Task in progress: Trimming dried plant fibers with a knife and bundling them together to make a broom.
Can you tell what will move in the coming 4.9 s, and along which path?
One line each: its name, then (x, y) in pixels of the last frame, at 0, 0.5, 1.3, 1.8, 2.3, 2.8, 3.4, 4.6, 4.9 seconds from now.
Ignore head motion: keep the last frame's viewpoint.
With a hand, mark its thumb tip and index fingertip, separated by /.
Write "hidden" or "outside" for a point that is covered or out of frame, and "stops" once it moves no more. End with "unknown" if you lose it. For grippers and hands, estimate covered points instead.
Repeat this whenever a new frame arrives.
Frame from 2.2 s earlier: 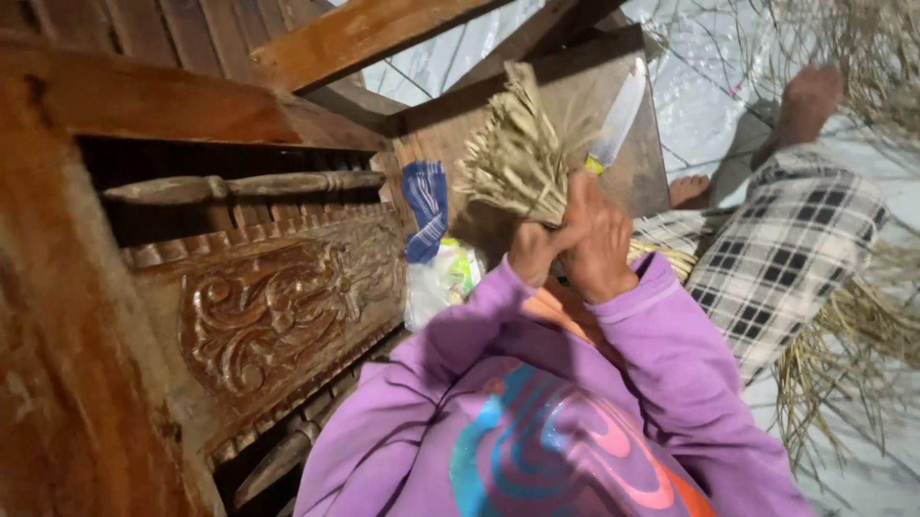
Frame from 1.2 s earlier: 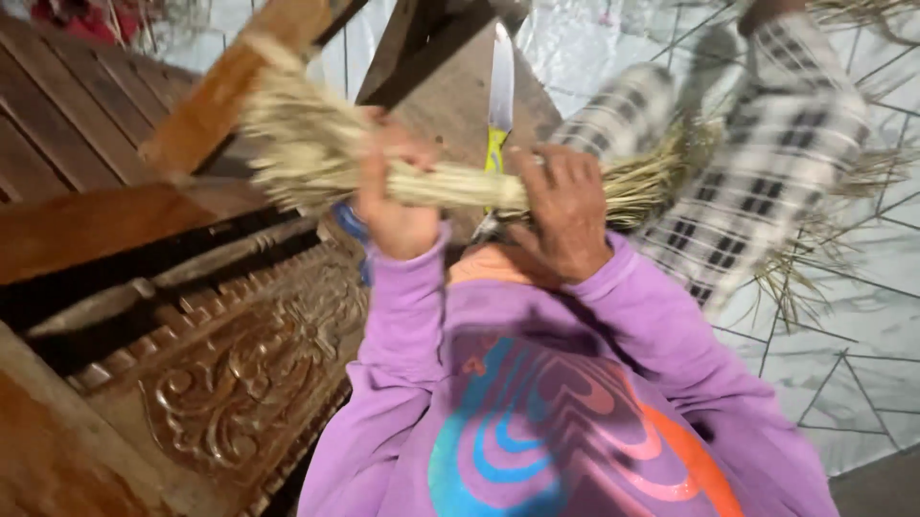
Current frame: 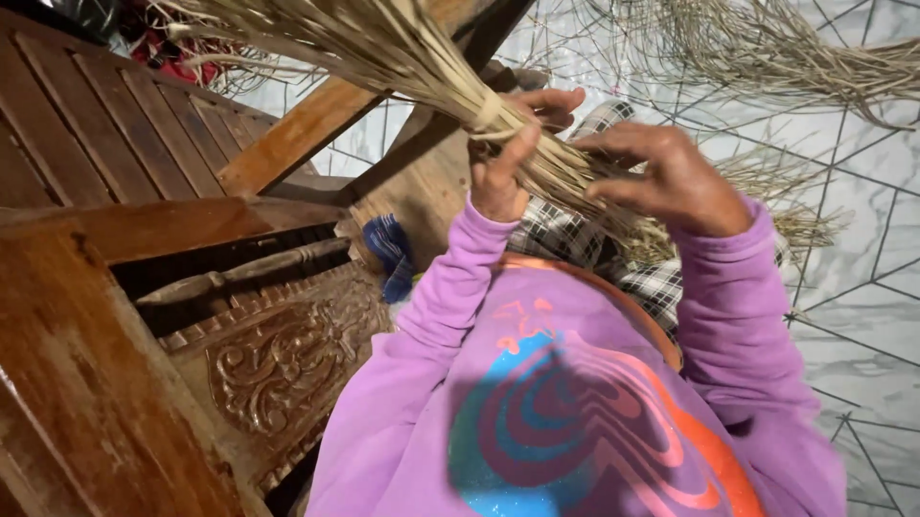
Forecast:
bundle of dried plant fibers: (568, 172) (554, 166) (680, 82) (834, 143) (659, 109) (532, 84) (511, 75) (461, 65) (434, 52)
left hand: (538, 136)/(542, 114) (522, 103)/(517, 94) (575, 35)/(581, 48) outside unknown
right hand: (590, 197)/(577, 152) (648, 80)/(678, 54) (660, 85)/(664, 73) unknown

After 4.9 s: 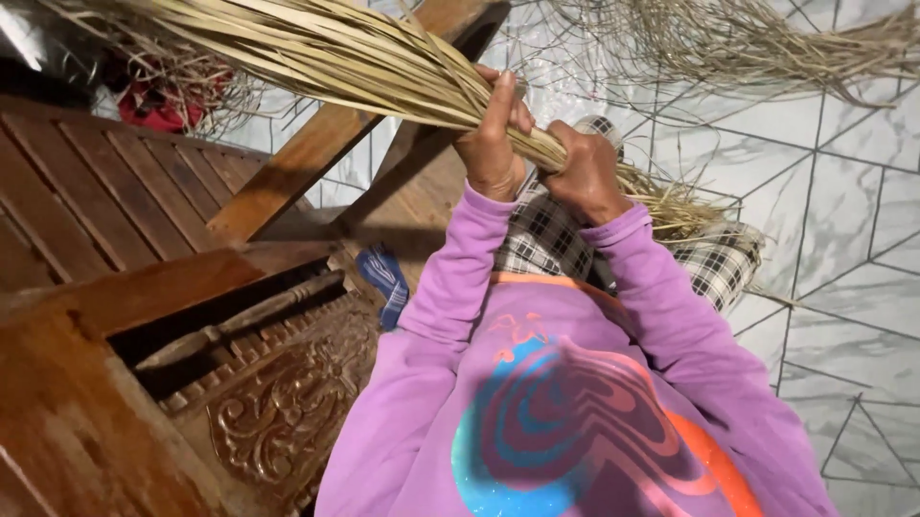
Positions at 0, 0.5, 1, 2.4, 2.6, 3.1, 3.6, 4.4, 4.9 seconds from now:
bundle of dried plant fibers: (438, 89) (443, 128) (488, 176) (507, 201) (496, 206) (445, 206) (463, 196) (457, 186) (464, 172)
left hand: (510, 80)/(497, 74) (267, 73)/(260, 65) (397, 113)/(386, 105) (530, 228)/(521, 229) (528, 226)/(529, 239) (419, 121)/(415, 99) (412, 110)/(416, 121) (404, 97)/(405, 109) (395, 111)/(389, 101)
right hand: (542, 156)/(546, 152) (704, 157)/(717, 158) (836, 298)/(864, 246) (457, 162)/(461, 144) (426, 144)/(416, 134) (419, 138)/(420, 144) outside (396, 89)/(416, 101) outside

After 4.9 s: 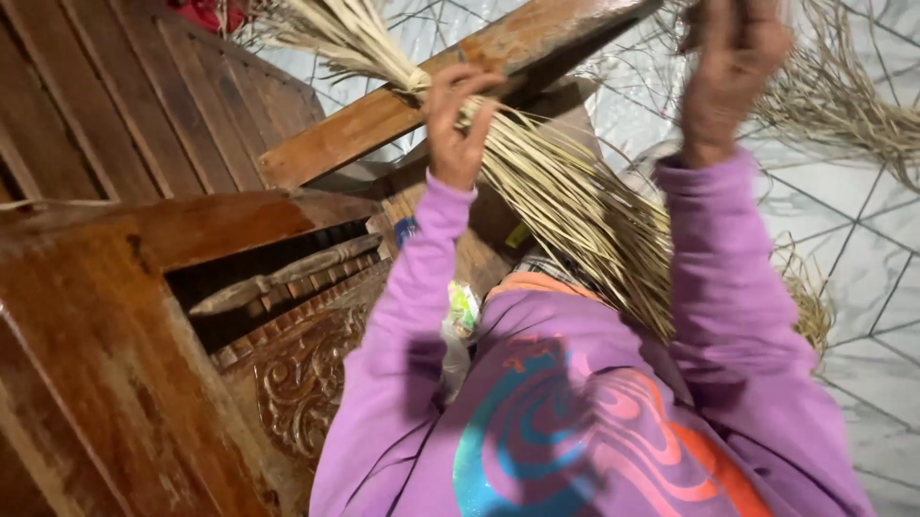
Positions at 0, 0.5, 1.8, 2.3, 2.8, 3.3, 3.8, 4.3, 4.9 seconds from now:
bundle of dried plant fibers: (553, 187) (569, 198) (669, 236) (629, 199) (588, 178) (579, 180) (581, 192) (592, 196) (599, 203)
thin fiber tying strand: hidden hidden hidden hidden hidden hidden hidden (720, 218) (693, 207)
left hand: (494, 103)/(491, 91) (472, 165)/(499, 123) (543, 94)/(545, 119) (556, 100)/(555, 118) (554, 109)/(540, 122) (525, 79)/(513, 94) (588, 188)/(586, 171) (620, 199)/(618, 204) (626, 202)/(623, 205)
right hand: outside (659, 122)/(650, 122) unknown

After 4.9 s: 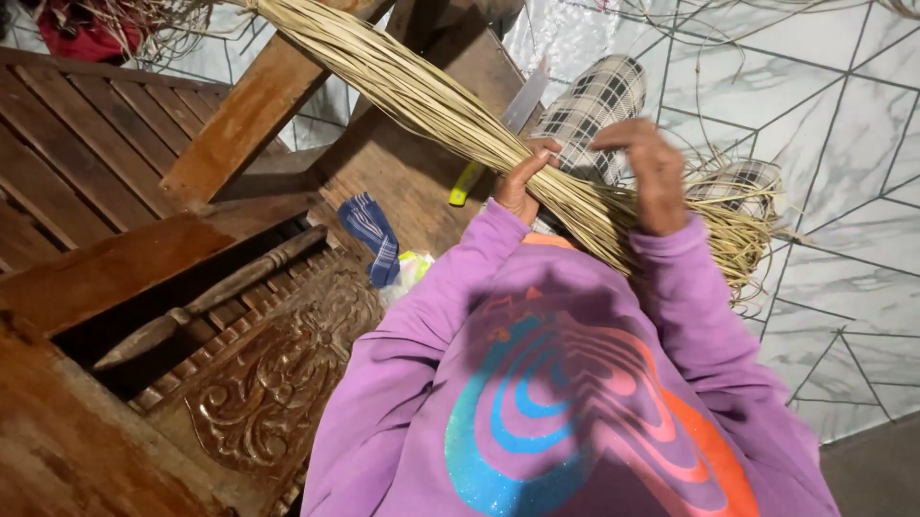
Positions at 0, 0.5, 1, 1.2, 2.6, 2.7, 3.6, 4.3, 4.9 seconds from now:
thin fiber tying strand: (592, 149) (548, 161) (554, 152) (555, 152) hidden hidden (563, 123) (573, 116) (558, 135)
left hand: (544, 151)/(544, 154) (535, 158)/(530, 162) (549, 141)/(547, 151) (551, 139)/(545, 146) (492, 118)/(481, 115) (509, 125)/(487, 142) (485, 185)/(484, 186) (499, 183)/(498, 182) (508, 206)/(502, 213)
right hand: (639, 138)/(597, 140) (593, 151)/(562, 157) (562, 164)/(560, 154) (568, 153)/(561, 152) (539, 135)/(534, 144) (550, 131)/(548, 156) (566, 136)/(574, 154) (580, 112)/(578, 118) (560, 131)/(563, 134)

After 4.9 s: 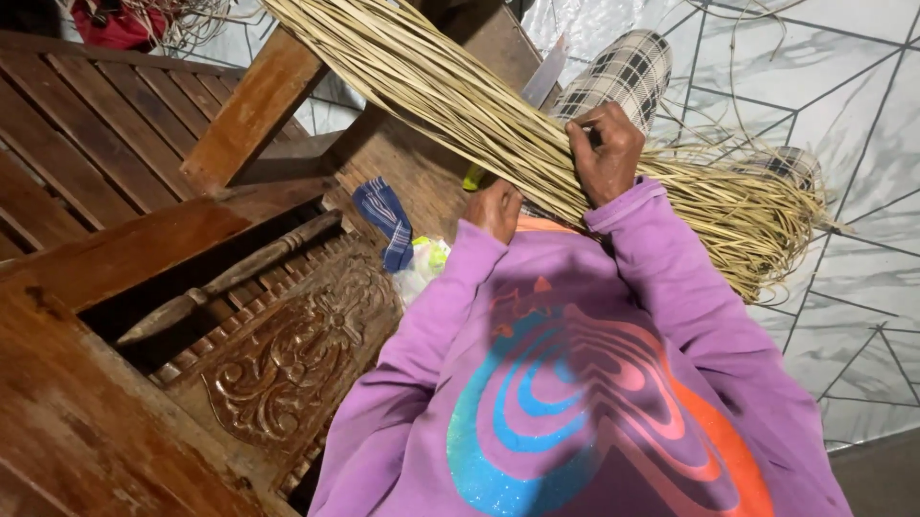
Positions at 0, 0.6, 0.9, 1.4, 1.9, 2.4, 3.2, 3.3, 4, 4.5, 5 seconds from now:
bundle of dried plant fibers: (529, 144) (536, 119) (538, 116) (537, 118) (535, 112) (527, 113) (520, 108) stops
thin fiber tying strand: (569, 125) (569, 127) (575, 131) (567, 138) (564, 132) (556, 130) (560, 117) (559, 117) (564, 143) (573, 143) (563, 137)
left hand: (518, 198)/(512, 205) (577, 139)/(571, 150) (573, 154)/(573, 139) (567, 160)/(569, 135) (560, 146)/(558, 122) (558, 147)/(542, 113) (560, 152)/(559, 118) (561, 151)/(559, 119) (571, 148)/(558, 149) (579, 157)/(565, 146) (565, 146)/(558, 153)
right hand: (571, 120)/(574, 124) (574, 124)/(582, 131) (582, 125)/(595, 132) (581, 135)/(580, 125) (571, 148)/(568, 141) (558, 131)/(561, 127) (571, 140)/(566, 140) (573, 141)/(567, 140) (581, 142)/(567, 140) (587, 139)/(589, 150) (576, 135)/(566, 137)

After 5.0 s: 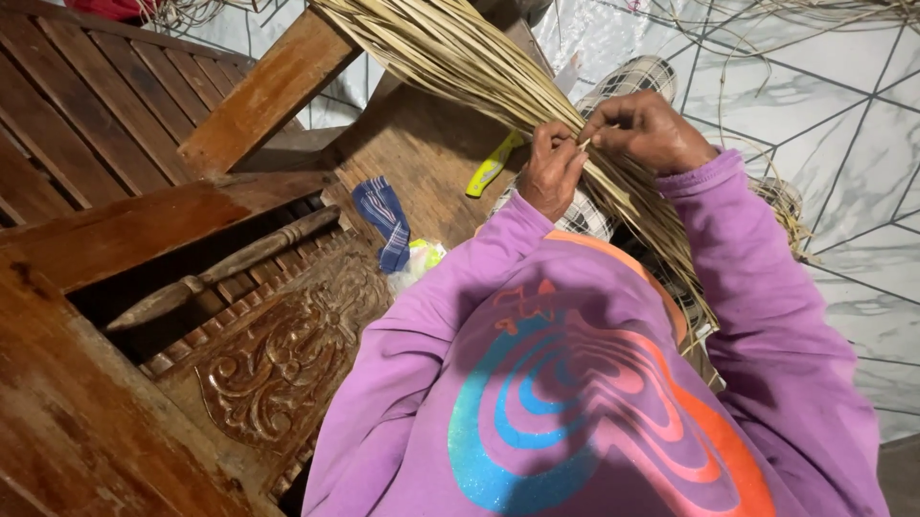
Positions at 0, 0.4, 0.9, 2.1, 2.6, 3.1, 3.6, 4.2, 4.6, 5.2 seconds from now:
bundle of dried plant fibers: (543, 109) (542, 120) (551, 118) (559, 121) (559, 120) (559, 115) (561, 122) (557, 116) stops
left hand: (584, 152)/(576, 159) (562, 168)/(559, 170) (583, 161)/(582, 165) (589, 155)/(588, 161) (589, 158)/(586, 164) (591, 156)/(590, 158) (581, 145)/(587, 138) (579, 147)/(583, 141) (581, 147)/(574, 129) (579, 144)/(572, 136)
right hand: (598, 142)/(588, 144) (604, 114)/(599, 116) (636, 99)/(646, 79) (593, 126)/(588, 107) (592, 132)/(589, 117) (592, 113)/(593, 115) (601, 134)/(605, 129) (582, 148)/(590, 151) (579, 148)/(588, 141) (590, 143)/(589, 144)

